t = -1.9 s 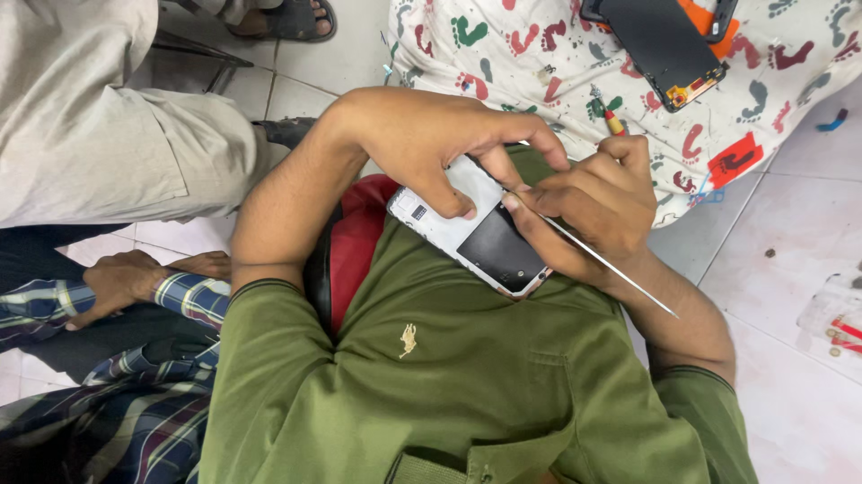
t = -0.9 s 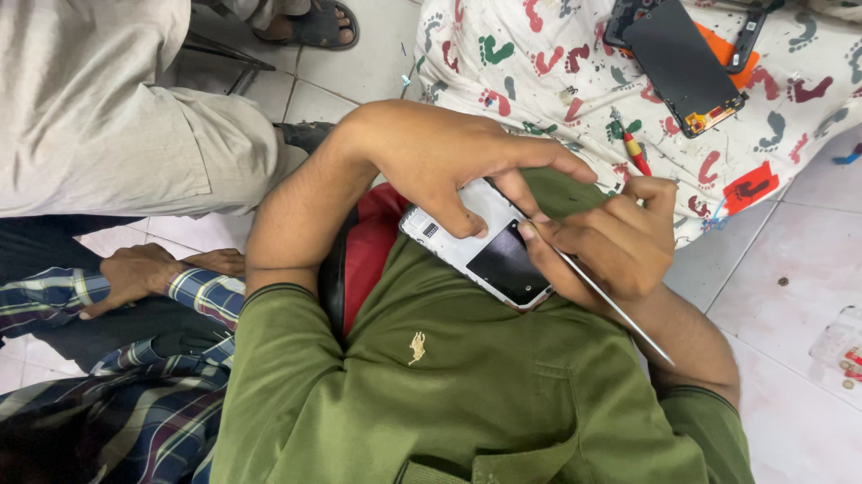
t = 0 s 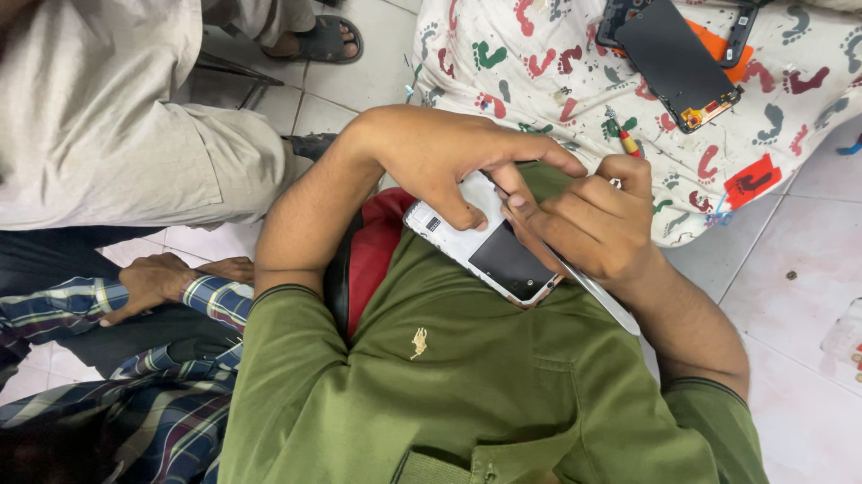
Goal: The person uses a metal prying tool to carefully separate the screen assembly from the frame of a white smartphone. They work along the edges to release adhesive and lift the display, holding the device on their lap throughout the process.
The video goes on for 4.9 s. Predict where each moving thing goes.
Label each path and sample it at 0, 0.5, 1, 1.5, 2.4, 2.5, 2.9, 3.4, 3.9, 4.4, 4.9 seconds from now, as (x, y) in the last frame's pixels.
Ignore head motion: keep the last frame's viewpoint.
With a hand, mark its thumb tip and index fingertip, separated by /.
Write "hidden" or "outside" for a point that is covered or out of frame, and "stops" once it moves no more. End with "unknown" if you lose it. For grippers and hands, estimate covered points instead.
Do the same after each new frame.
white smartphone frame: (486, 238) (485, 235) (493, 232) (532, 214) (529, 206) (529, 203) (528, 201) (526, 204) stops
metal scalpel-like prying tool: (579, 276) (585, 285) (577, 276) (595, 258) (602, 263) (610, 255) (609, 246) (608, 263) (614, 246) (609, 260) (610, 254)
left hand: (463, 224)/(580, 166) (467, 218)/(589, 157) (545, 160)/(605, 128) (553, 129)/(587, 88) (533, 177)/(549, 164) (533, 173)/(540, 167) (531, 165)/(528, 161) (539, 167)/(531, 167) (531, 163)/(538, 158) (531, 171)/(554, 171) (530, 168)/(551, 171)
right hand: (523, 211)/(532, 219) (522, 209)/(530, 212) (524, 206)/(535, 208) (559, 173)/(572, 172) (570, 174)/(579, 160) (575, 171)/(584, 159) (569, 163)/(578, 154) (567, 171)/(577, 164) (564, 167)/(574, 165) (565, 167)/(575, 162) (558, 166)/(567, 161)

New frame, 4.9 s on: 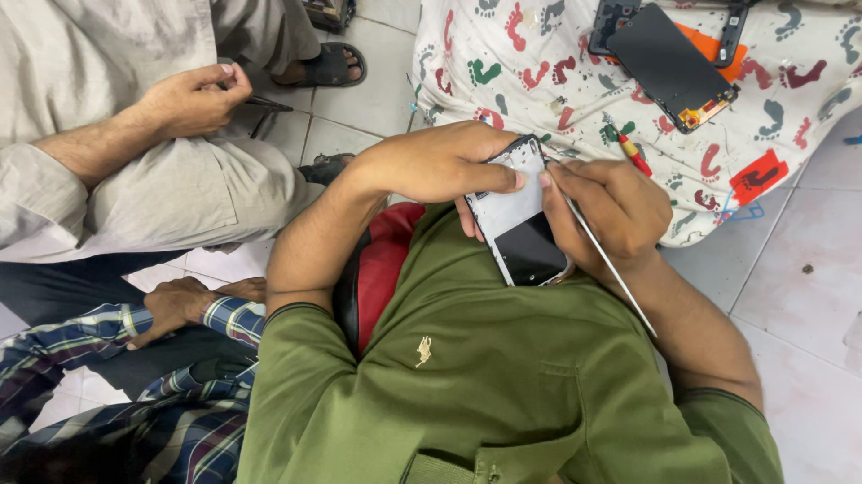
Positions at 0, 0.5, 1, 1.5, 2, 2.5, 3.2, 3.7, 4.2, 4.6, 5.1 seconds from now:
white smartphone frame: (516, 215) (521, 218) (525, 218) (520, 213) (511, 210) (500, 211) (514, 209) (517, 209) (519, 210) (520, 205) (539, 203)
metal scalpel-like prying tool: (603, 255) (611, 250) (618, 259) (607, 243) (618, 287) (611, 265) (657, 249) (600, 264) (568, 267) (598, 260) (620, 223)
left hand: (519, 179)/(542, 180) (524, 183)/(543, 179) (525, 184)/(543, 183) (523, 183)/(543, 179) (511, 185)/(518, 190) (487, 181)/(505, 183) (501, 178)/(513, 182) (509, 178)/(514, 180) (514, 174)/(518, 176) (514, 165)/(521, 166) (535, 172)/(597, 96)
right hand: (547, 175)/(554, 170) (553, 167)/(564, 165) (550, 173)/(562, 174) (550, 170)/(562, 168) (556, 217)/(563, 209) (535, 205)/(545, 195) (575, 182)/(583, 169) (548, 209)/(558, 174) (551, 190)/(567, 184) (572, 192)/(585, 171) (567, 148)/(567, 138)

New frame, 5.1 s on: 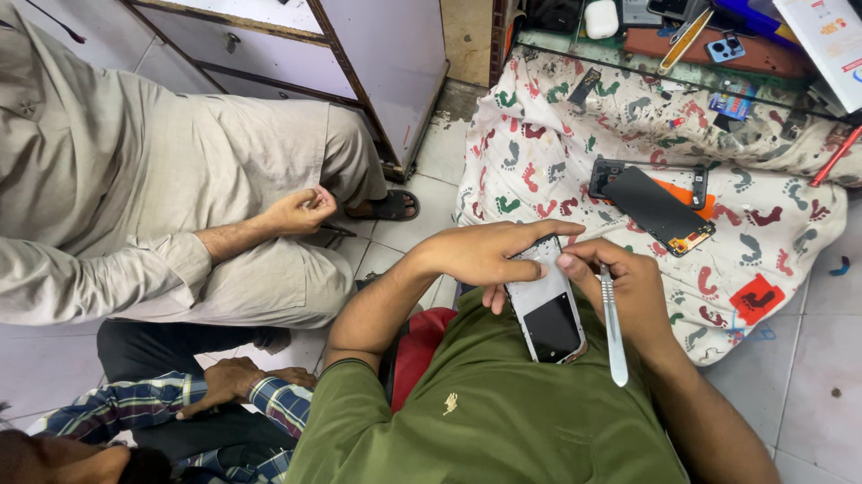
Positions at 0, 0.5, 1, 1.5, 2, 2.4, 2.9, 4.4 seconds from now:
white smartphone frame: (544, 301) (531, 299) (531, 300) (536, 304) (535, 302) (534, 302) (545, 303) (559, 322)
metal scalpel-like prying tool: (612, 321) (601, 352) (630, 365) (596, 360) (588, 371) (576, 336) (572, 329) (586, 330)
left hand: (537, 274)/(580, 226) (518, 268)/(554, 224) (509, 275)/(536, 252) (523, 275)/(552, 258) (519, 266)/(543, 261) (520, 267)/(550, 262) (540, 251)/(538, 247) (567, 276)/(557, 275)
right hand: (563, 261)/(563, 255) (559, 301)/(564, 273) (579, 315)/(576, 313) (568, 299)/(576, 316) (576, 327)/(585, 317) (562, 296)/(566, 289) (563, 285)/(575, 272) (587, 276)/(601, 277)

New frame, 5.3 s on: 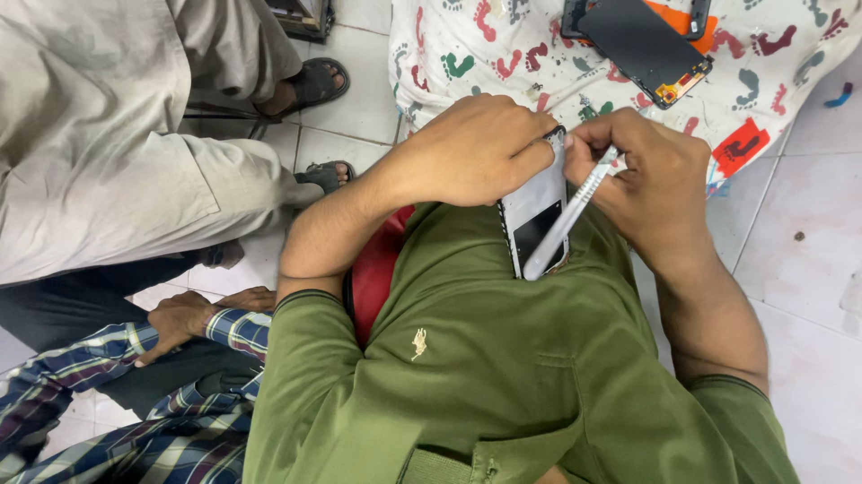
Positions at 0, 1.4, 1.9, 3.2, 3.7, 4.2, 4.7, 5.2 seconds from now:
white smartphone frame: (535, 206) (518, 195) (505, 189) (525, 273) (547, 266) (518, 263) (519, 268) (514, 287)
metal scalpel-like prying tool: (572, 211) (542, 192) (563, 272) (679, 337) (724, 317) (730, 308) (736, 299) (721, 304)
left hand: (543, 145)/(530, 146) (517, 146)/(510, 137) (494, 138)/(477, 133) (548, 151)/(583, 215) (537, 112)/(615, 203) (537, 75)/(599, 217) (563, 76)/(605, 217) (538, 95)/(618, 224)
right hand: (571, 142)/(591, 139) (547, 139)/(562, 139) (566, 244)/(568, 232) (601, 277)/(636, 251) (620, 248)/(621, 222) (610, 241)/(620, 231) (592, 210)/(612, 212) (576, 240)/(581, 204)

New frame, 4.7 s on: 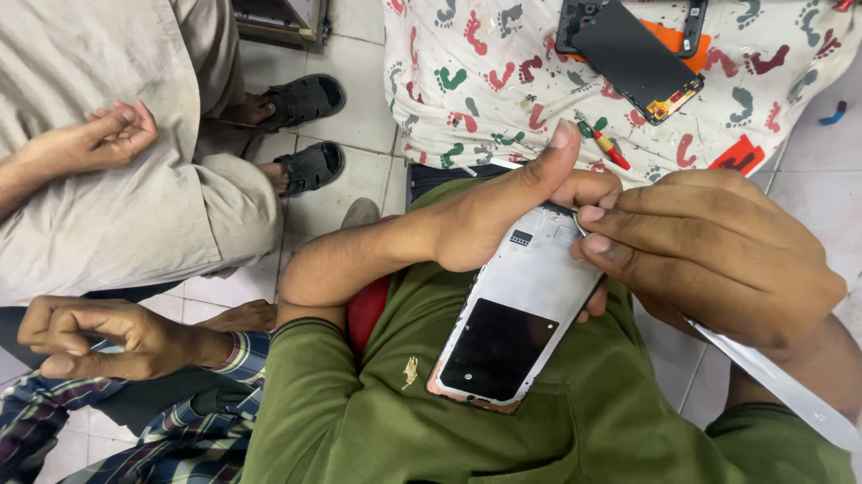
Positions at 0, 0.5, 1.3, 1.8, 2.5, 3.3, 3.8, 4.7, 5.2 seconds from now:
white smartphone frame: (513, 308) (509, 322) (492, 312) (499, 317) (504, 316) (499, 309) (503, 308) (506, 275) (515, 272)
metal scalpel-like prying tool: (727, 347) (712, 357) (706, 339) (717, 344) (738, 344) (736, 308) (703, 303) (688, 283) (674, 258)
left hand: (552, 123)/(598, 252) (528, 135)/(612, 256) (475, 125)/(589, 250) (507, 142)/(584, 245) (510, 142)/(581, 257) (502, 130)/(590, 235) (506, 130)/(603, 223) (485, 116)/(589, 199) (479, 125)/(597, 165)
right hand: (585, 249)/(605, 253) (568, 285)/(573, 250) (565, 256)/(603, 263) (563, 251)/(590, 260) (580, 251)/(600, 259) (585, 240)/(598, 231) (566, 238)/(573, 232) (549, 218)/(558, 203) (544, 226)/(547, 203)

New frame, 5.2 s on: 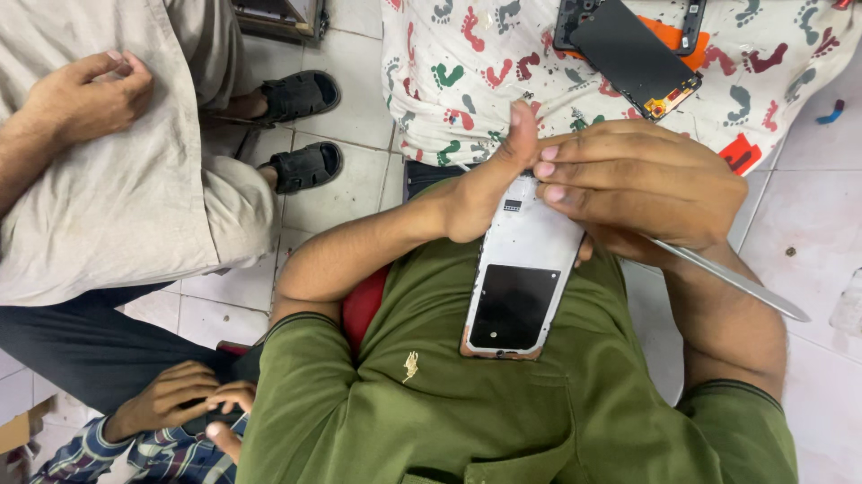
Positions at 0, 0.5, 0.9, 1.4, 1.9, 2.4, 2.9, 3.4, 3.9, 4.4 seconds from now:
white smartphone frame: (521, 266) (517, 266) (510, 266) (518, 269) (504, 277) (502, 266) (513, 274) (505, 277) (514, 319) (520, 351)
metal scalpel-like prying tool: (687, 255) (698, 258) (698, 261) (670, 266) (669, 280) (701, 277) (664, 271) (691, 295) (769, 293) (803, 288)
left hand: (492, 114)/(607, 161) (494, 113)/(598, 187) (486, 122)/(593, 190) (497, 129)/(592, 167) (464, 151)/(578, 211) (455, 125)/(579, 194) (483, 144)/(599, 202) (443, 143)/(610, 158) (436, 107)/(596, 243) (436, 131)/(600, 284)
right hand: (554, 221)/(558, 196) (556, 201)/(565, 192) (543, 213)/(548, 198) (553, 232)/(546, 199) (527, 235)/(521, 203) (547, 208)/(542, 185) (533, 225)/(526, 204) (564, 236)/(553, 212) (672, 260)/(668, 247) (683, 255)/(720, 222)

